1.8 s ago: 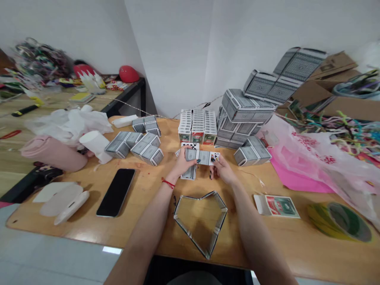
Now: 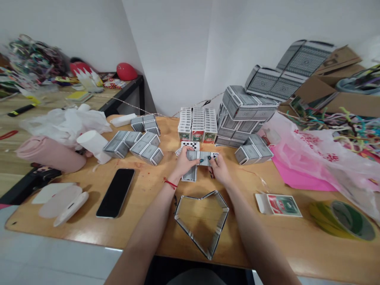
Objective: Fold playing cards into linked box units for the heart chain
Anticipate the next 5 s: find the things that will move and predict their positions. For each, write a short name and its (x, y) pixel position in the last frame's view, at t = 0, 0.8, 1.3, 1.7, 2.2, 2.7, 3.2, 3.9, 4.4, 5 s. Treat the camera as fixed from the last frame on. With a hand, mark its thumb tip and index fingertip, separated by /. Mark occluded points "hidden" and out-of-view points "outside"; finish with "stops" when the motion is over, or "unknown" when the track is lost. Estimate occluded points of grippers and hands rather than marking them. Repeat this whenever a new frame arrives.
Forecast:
left hand: (199, 160)/(193, 152) (199, 160)/(193, 149) (198, 160)/(193, 150) (198, 160)/(194, 152) (196, 156)/(195, 150) (196, 155)/(194, 151) (194, 155)/(193, 151) (193, 154)/(191, 149) (198, 155)/(194, 149) (200, 159)/(193, 149)
right hand: (209, 158)/(212, 161) (211, 157)/(212, 160) (211, 157)/(213, 160) (209, 158)/(211, 159) (215, 155)/(214, 158) stops

